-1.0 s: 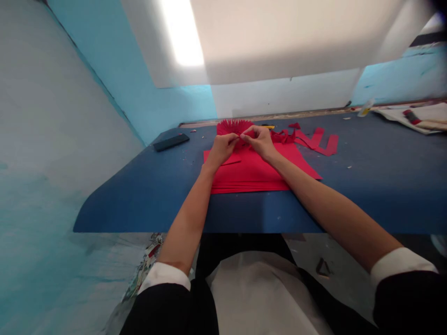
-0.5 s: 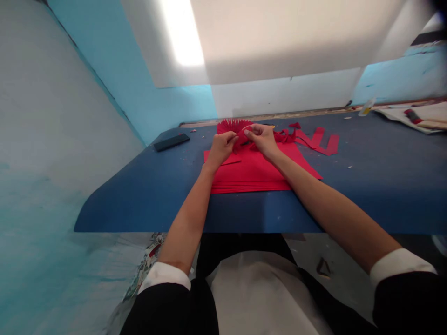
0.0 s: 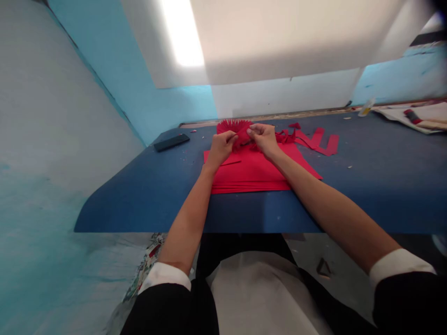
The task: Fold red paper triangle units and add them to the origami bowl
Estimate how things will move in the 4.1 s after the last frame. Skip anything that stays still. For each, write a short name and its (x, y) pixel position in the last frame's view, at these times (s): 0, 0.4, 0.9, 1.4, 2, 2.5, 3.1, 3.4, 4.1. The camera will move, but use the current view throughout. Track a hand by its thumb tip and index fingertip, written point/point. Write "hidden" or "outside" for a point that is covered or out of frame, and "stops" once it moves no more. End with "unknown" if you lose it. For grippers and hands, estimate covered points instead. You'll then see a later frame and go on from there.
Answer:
small red paper piece: (243, 137) (241, 139) (238, 139) (238, 140) (246, 133) (251, 131) (239, 145) (243, 140) (243, 137)
left hand: (235, 137)/(238, 143) (236, 137)/(238, 141) (240, 144)/(231, 148) (243, 146)/(234, 145) (247, 147)/(242, 142) (236, 147)/(239, 142) (245, 155)/(243, 145) (241, 157)/(243, 146) (240, 153)/(241, 148)
right hand: (240, 130)/(245, 133) (236, 138)/(243, 135) (242, 139)/(244, 142) (242, 140)/(245, 142) (249, 121)/(252, 130) (257, 116)/(258, 125) (241, 138)/(250, 141) (247, 130)/(249, 136) (242, 124)/(251, 135)

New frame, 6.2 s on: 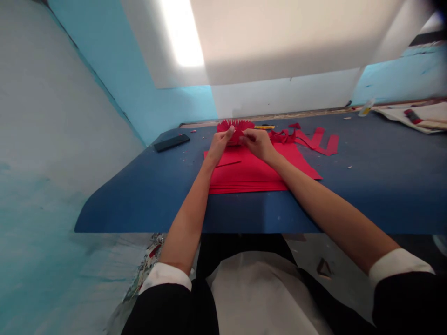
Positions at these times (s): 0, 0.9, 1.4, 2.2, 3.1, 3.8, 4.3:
left hand: (237, 123)/(239, 141) (239, 129)/(239, 135) (239, 132)/(237, 132) (237, 133)/(235, 130) (238, 133)/(234, 137) (229, 137)/(230, 139) (230, 138)/(232, 139)
right hand: (241, 138)/(244, 144) (237, 142)/(243, 144) (236, 141)/(242, 143) (236, 140)/(240, 143) (240, 136)/(243, 131) (238, 138)/(243, 140) (237, 142)/(242, 140)

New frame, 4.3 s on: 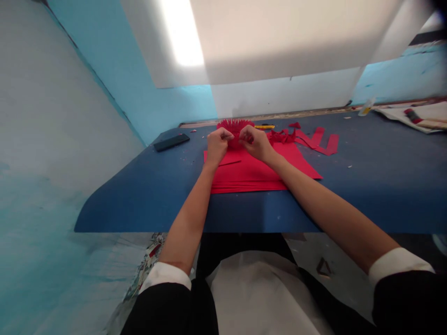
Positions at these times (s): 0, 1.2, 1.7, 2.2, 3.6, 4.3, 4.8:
left hand: (230, 137)/(232, 139) (226, 142)/(232, 140) (230, 140)/(234, 142) (229, 141)/(234, 142) (228, 138)/(231, 140) (231, 134)/(234, 136) (235, 135)/(240, 133)

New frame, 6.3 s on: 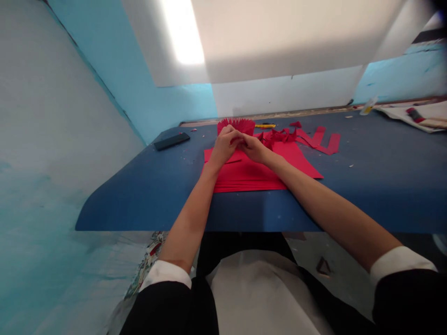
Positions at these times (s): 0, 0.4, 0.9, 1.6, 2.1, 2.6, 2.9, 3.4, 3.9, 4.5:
left hand: (241, 137)/(243, 141) (238, 139)/(242, 144) (235, 136)/(240, 138) (232, 139)/(241, 137) (237, 138)/(237, 132) (239, 136)/(239, 141) (237, 135)/(241, 136) (234, 130)/(232, 138) (240, 127)/(231, 139) (241, 132)/(235, 139)
right hand: (237, 145)/(236, 144) (234, 149)/(233, 147) (238, 139)/(245, 144) (239, 139)/(243, 144) (240, 133)/(245, 136) (243, 132)/(247, 136) (246, 128)/(249, 134) (244, 131)/(246, 133) (243, 129)/(248, 133) (241, 136)/(248, 141)

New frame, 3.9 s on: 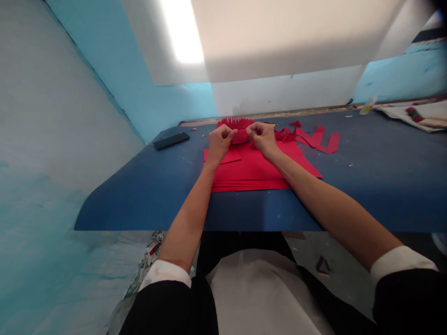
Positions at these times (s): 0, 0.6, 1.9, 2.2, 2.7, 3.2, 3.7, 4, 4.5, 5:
left hand: (239, 126)/(230, 139) (240, 131)/(235, 138) (246, 128)/(231, 140) (244, 128)/(230, 139) (242, 127)/(236, 137) (242, 129)/(237, 135) (242, 130)/(236, 133) (236, 130)/(238, 124) (239, 134)/(242, 130) (240, 141)/(247, 132)
right hand: (243, 128)/(248, 132) (241, 136)/(247, 141) (241, 136)/(249, 144) (239, 136)/(246, 145) (239, 131)/(251, 140) (236, 140)/(240, 146) (239, 134)/(247, 139) (238, 132)/(250, 138) (243, 128)/(252, 137) (244, 125)/(253, 136)

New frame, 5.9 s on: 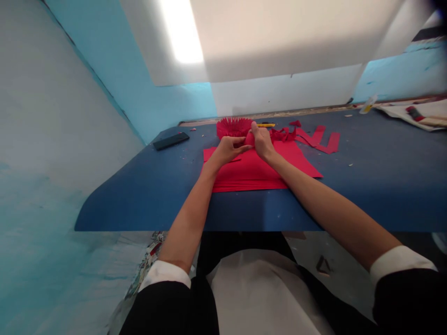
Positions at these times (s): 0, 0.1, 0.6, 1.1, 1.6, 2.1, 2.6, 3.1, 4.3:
small red paper piece: (249, 139) (250, 139) (249, 140) (247, 139) (241, 143) (239, 143) (240, 141) (238, 143) (228, 128)
left hand: (256, 146)/(243, 152) (256, 145)/(242, 153) (256, 141)/(243, 154) (257, 142)/(242, 154) (252, 136)/(242, 155) (249, 133)/(241, 154) (248, 138)/(237, 155) (242, 131)/(240, 150) (231, 129)/(219, 127)
right hand: (249, 116)/(256, 139) (249, 116)/(255, 140) (245, 119)/(249, 142) (247, 124)/(250, 142) (244, 129)/(246, 146) (237, 132)/(248, 143) (233, 135)/(247, 143) (234, 135)/(244, 141) (239, 138)/(235, 139)

